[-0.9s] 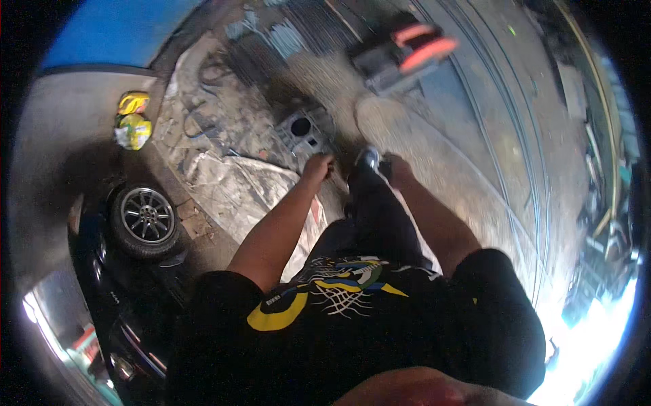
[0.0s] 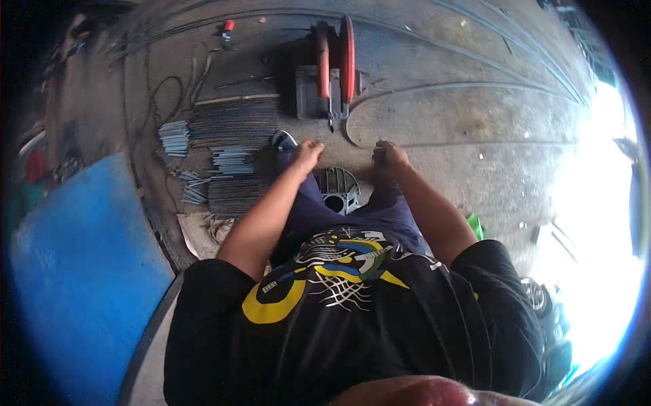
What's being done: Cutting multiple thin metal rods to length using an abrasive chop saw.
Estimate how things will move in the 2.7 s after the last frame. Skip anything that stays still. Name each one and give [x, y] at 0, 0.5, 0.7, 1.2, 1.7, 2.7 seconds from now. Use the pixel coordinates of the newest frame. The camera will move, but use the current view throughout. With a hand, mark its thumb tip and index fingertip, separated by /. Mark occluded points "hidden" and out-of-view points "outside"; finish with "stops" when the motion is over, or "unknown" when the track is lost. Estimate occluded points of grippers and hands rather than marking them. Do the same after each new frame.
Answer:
long U-bent metal rod: [347, 126] [347, 126] [347, 126] [347, 126] [353, 101] [350, 103]
left hand: [321, 144]/[321, 148] [334, 150]/[332, 155] [354, 153]/[352, 156] [361, 128]/[359, 131] [372, 139]/[370, 135] [364, 138]/[363, 134]
right hand: [380, 141]/[376, 145] [372, 150]/[368, 151] [379, 150]/[382, 146] [378, 137]/[381, 132] [388, 123]/[395, 121] [384, 143]/[382, 137]

